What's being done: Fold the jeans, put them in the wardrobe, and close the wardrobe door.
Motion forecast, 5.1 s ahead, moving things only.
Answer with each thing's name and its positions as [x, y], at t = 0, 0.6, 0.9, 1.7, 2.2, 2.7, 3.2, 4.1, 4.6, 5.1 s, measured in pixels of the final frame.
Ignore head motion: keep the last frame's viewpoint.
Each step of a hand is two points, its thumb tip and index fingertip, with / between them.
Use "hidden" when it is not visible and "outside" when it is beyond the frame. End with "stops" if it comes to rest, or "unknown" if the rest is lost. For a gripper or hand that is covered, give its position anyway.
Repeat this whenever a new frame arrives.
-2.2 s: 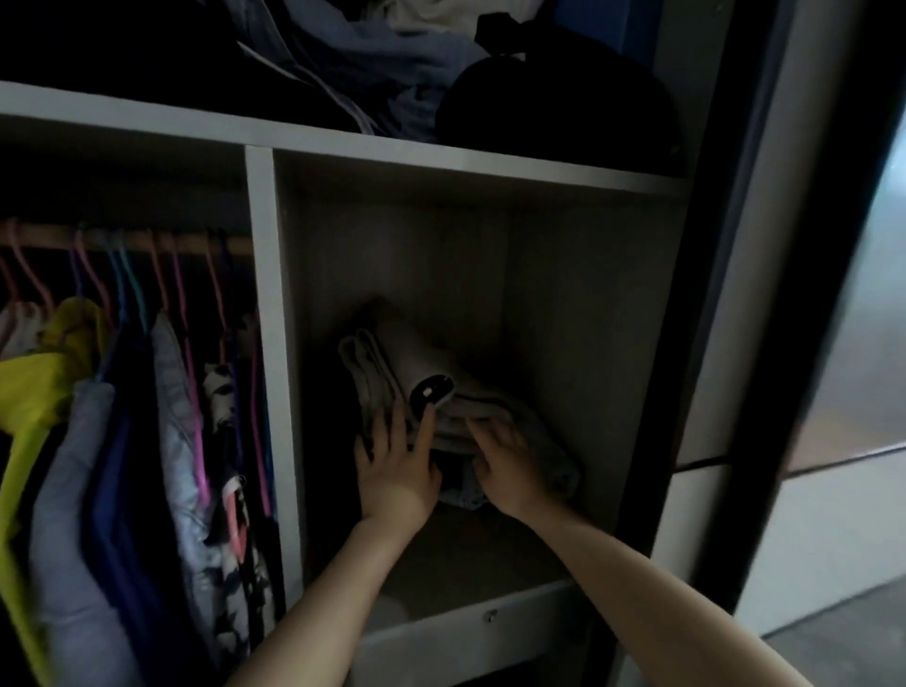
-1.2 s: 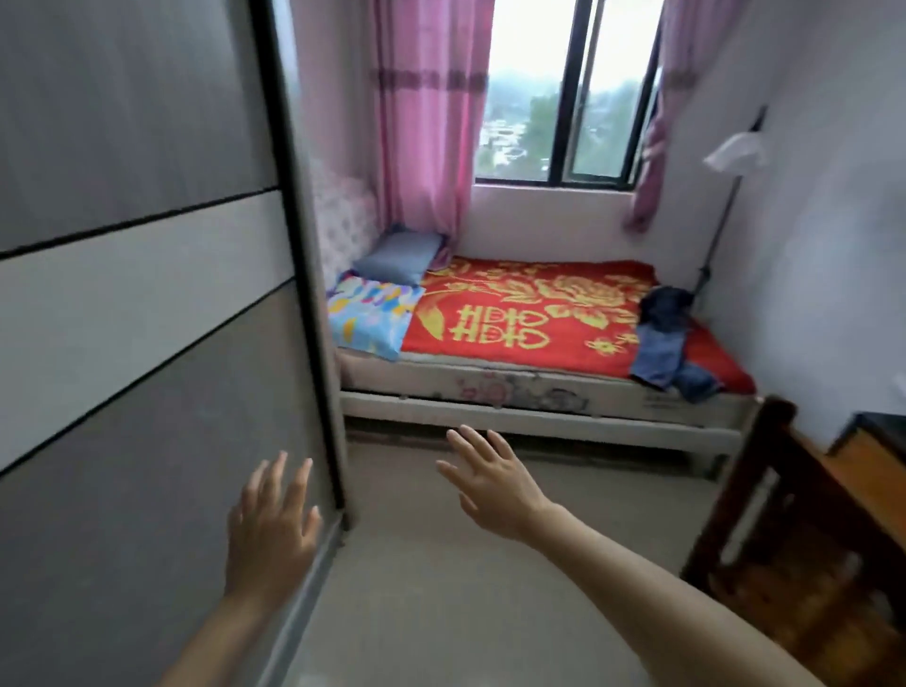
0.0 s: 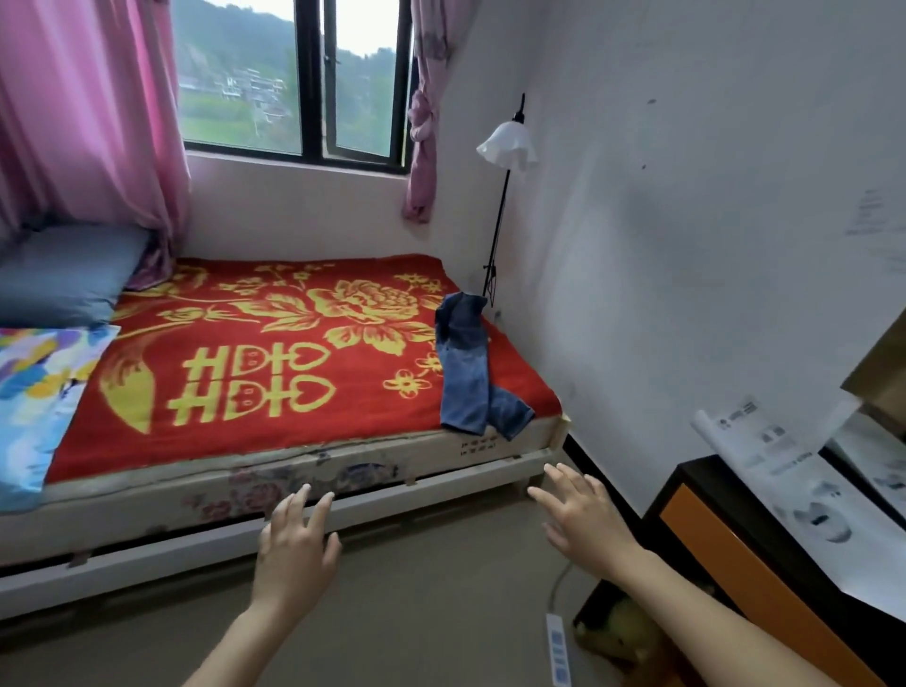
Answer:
blue jeans: [466, 365] [466, 365] [466, 365] [466, 365] [466, 365] [459, 339] [451, 359] [420, 397] [408, 417] [413, 417]
left hand: [335, 532]/[327, 489] [412, 373]/[401, 352] [411, 336]/[399, 320] [426, 298]/[412, 293] [420, 297]/[407, 300] [415, 302]/[404, 306] [430, 304]/[402, 309] [348, 402]/[343, 400] [341, 412]/[333, 427] [333, 419]/[331, 423]
right hand: [547, 554]/[535, 503] [531, 395]/[526, 375] [519, 350]/[519, 335] [491, 319]/[493, 318] [478, 296]/[486, 310] [470, 298]/[472, 301] [444, 331]/[439, 335] [406, 349]/[396, 344] [362, 369]/[355, 356] [362, 367]/[366, 364]

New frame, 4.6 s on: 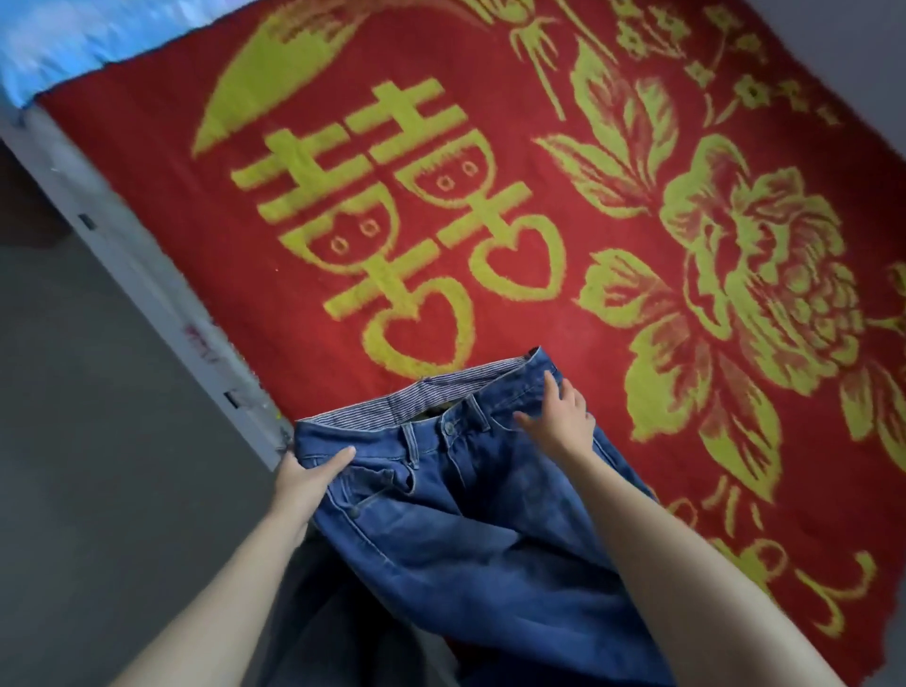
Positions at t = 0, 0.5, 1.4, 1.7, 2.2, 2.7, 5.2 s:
blue jeans: [488, 531] [492, 549] outside hidden hidden hidden outside
left hand: [353, 453]/[331, 447] [342, 437]/[333, 439] unknown
right hand: [516, 411]/[550, 369] [529, 400]/[546, 400] unknown

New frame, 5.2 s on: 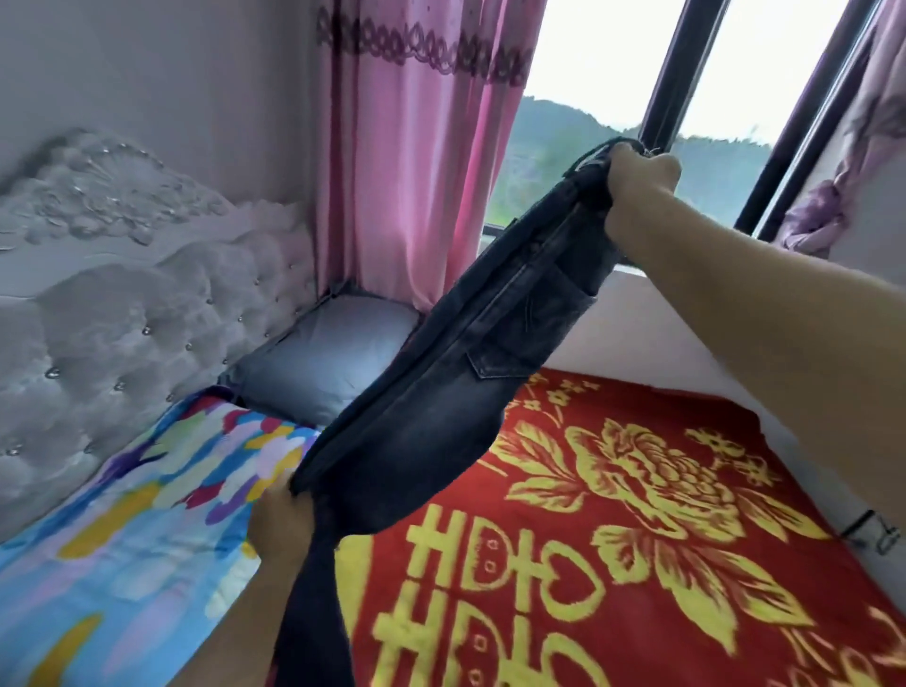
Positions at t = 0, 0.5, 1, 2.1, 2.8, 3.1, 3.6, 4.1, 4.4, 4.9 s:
blue jeans: [432, 404] [558, 395] [670, 610] [613, 595] [622, 599] [624, 618] [615, 615] [603, 605] [606, 607] [605, 591]
left hand: [305, 475]/[310, 487] [519, 455]/[506, 418] outside/[609, 650] [443, 568]/[427, 555] [436, 602]/[438, 601] [449, 629]/[438, 637] [435, 618]/[438, 598] [438, 570]/[442, 576] [434, 605]/[427, 610] [460, 587]/[464, 584]
right hand: [611, 153]/[613, 164] [849, 300]/[839, 297] outside [536, 669]/[533, 629] [589, 660]/[578, 667] [536, 649]/[531, 660] [555, 633]/[546, 633] [551, 651]/[558, 656] [521, 656]/[538, 625] outside/[522, 638]

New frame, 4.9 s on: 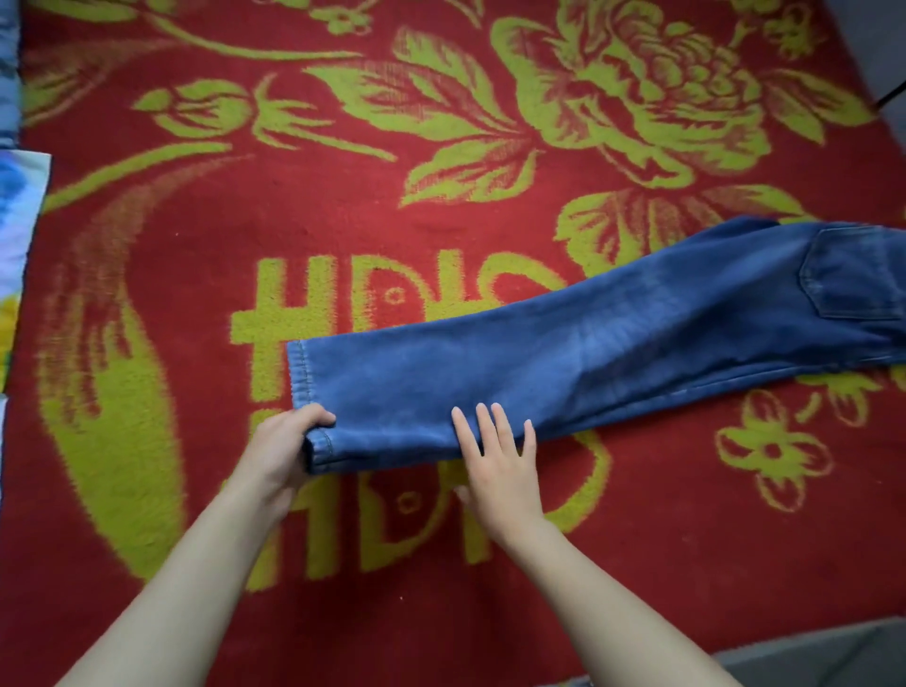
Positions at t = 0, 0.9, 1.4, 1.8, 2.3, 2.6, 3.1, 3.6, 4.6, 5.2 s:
blue jeans: [602, 344] outside [844, 303] [838, 302] [852, 301] outside [786, 283] [720, 296] [788, 378] outside
left hand: [336, 419]/[342, 409] outside [776, 352]/[755, 309] [817, 332]/[757, 296] [753, 340]/[730, 298] [802, 270]/[716, 247] [778, 366]/[769, 297] [741, 436]/[730, 341] [762, 448]/[757, 428] outside
right hand: [462, 515]/[466, 428] outside outside outside outside outside [839, 337]/[822, 325] [803, 410]/[768, 340] [850, 483]/[809, 431] outside

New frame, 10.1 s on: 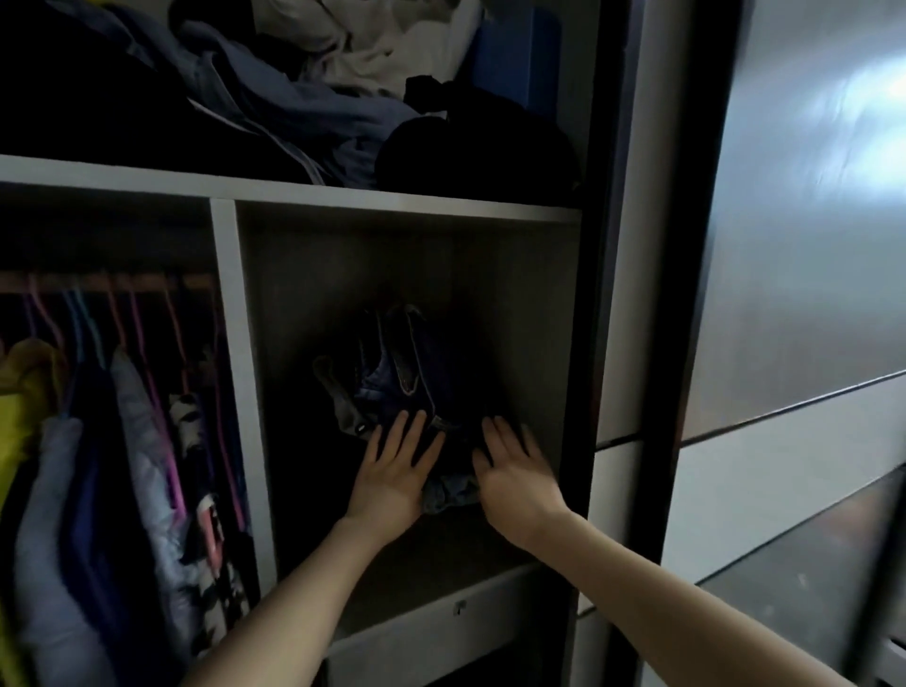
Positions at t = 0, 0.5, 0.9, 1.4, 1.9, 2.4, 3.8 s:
gray sliding wardrobe door with white stripe: [627, 361] [627, 361] [618, 358] [624, 353] [608, 365] [497, 343] [30, 442]
left hand: [412, 491]/[438, 422] [447, 535]/[444, 472] [598, 527]/[550, 479] [569, 533]/[562, 502] [524, 563]/[529, 516] [291, 649]/[247, 583] outside
right hand: [484, 478]/[474, 432] [586, 506]/[573, 449] [601, 494]/[583, 419] [614, 508]/[582, 439] [585, 528]/[556, 495] [412, 598]/[349, 541] outside

